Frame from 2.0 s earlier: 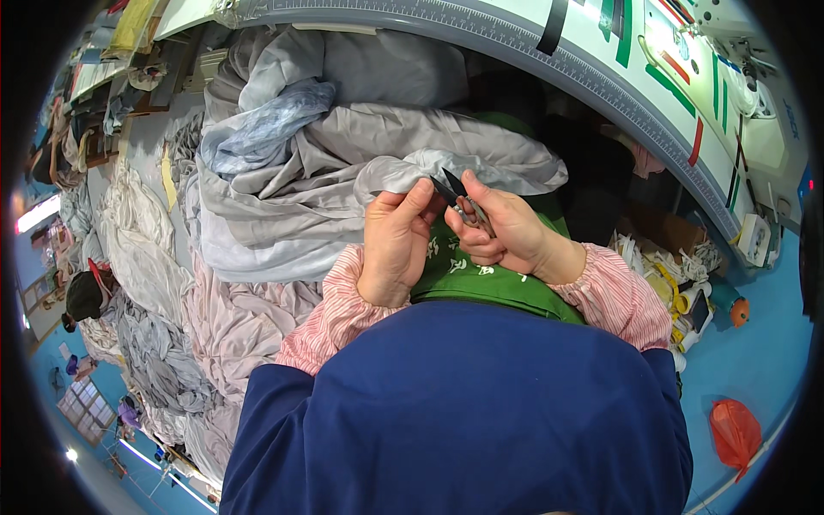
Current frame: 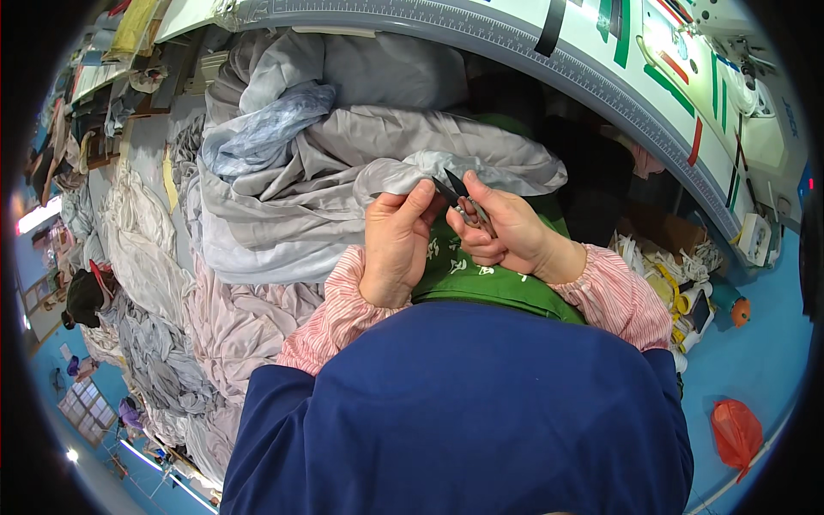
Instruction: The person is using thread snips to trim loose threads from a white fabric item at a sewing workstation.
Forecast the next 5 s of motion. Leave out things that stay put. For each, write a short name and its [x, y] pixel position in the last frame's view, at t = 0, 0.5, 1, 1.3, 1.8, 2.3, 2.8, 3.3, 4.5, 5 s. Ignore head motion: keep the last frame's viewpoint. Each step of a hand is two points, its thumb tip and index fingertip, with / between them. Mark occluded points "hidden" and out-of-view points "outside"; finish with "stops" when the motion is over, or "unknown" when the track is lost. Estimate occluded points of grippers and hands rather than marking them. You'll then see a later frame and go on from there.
black thread snips: [463, 201] [464, 201] [467, 202] [486, 205] [484, 182] [486, 169] [468, 182] [463, 171] [500, 238] [558, 191]
left hand: [423, 185]/[428, 175] [424, 185]/[429, 178] [429, 187]/[436, 177] [436, 185]/[442, 173] [439, 186]/[444, 171] [444, 193]/[448, 185] [440, 192]/[446, 183] [445, 199]/[447, 198] [423, 174]/[438, 180] [350, 175]/[354, 178]
right hand: [474, 170]/[461, 228] [475, 171]/[460, 228] [473, 171]/[470, 232] [498, 167]/[497, 242] [462, 194]/[462, 166] [461, 180]/[463, 175] [458, 192]/[462, 178] [474, 180]/[481, 168] [509, 223]/[495, 212] [565, 190]/[554, 171]

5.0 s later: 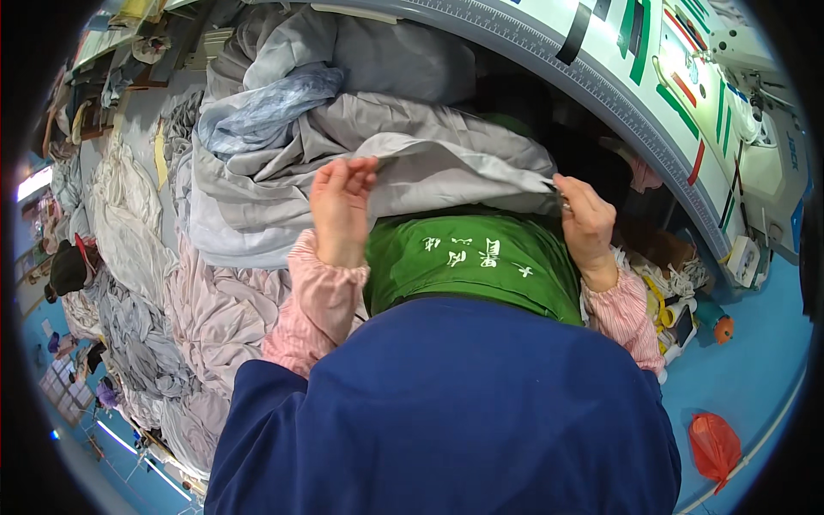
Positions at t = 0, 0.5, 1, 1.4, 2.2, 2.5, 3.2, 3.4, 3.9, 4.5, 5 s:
black thread snips: [559, 196] [565, 215] [557, 217] [551, 222] [568, 209] [571, 205] [547, 208] [543, 198] [526, 208] stops
pale grey-white fabric item: [380, 165] [383, 165] [393, 167] [385, 166] [400, 167] [413, 167] stops
left hand: [351, 162]/[355, 166] [429, 177]/[431, 158] [329, 154]/[343, 133] [340, 203]/[350, 193] [477, 200]/[496, 180] [524, 222]/[535, 197] [498, 184]/[498, 185] stops
right hand: [565, 196]/[558, 176] [569, 213]/[564, 197] [566, 211]/[560, 192] [564, 211]/[557, 195] [564, 214]/[566, 196] [560, 207]/[565, 192] [534, 216]/[544, 200] [543, 205]/[522, 223] [524, 211]/[508, 234] stops

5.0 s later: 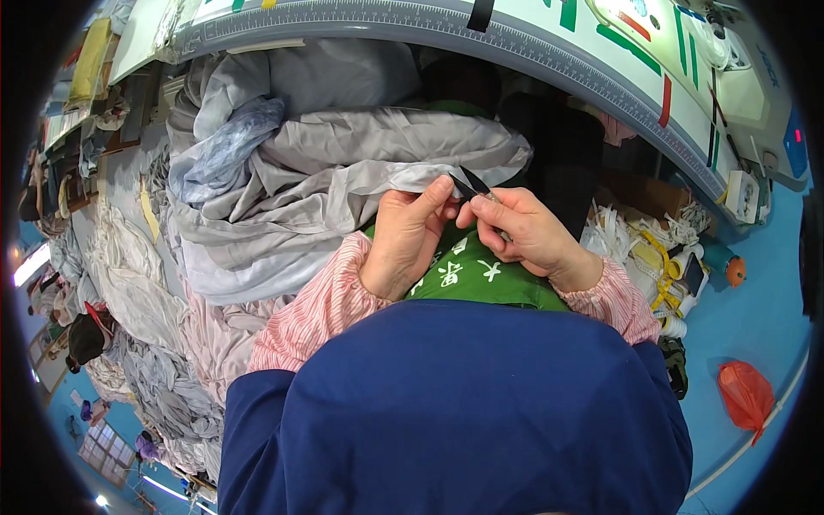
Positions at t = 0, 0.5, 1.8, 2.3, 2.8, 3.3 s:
black thread snips: [478, 193] [479, 193] [471, 196] [471, 192] [465, 202] [454, 199]
right hand: [478, 199]/[465, 225] [479, 197]/[466, 224] [470, 208]/[464, 226] [470, 204]/[460, 226] [465, 211]/[458, 244] [461, 206]/[452, 224]

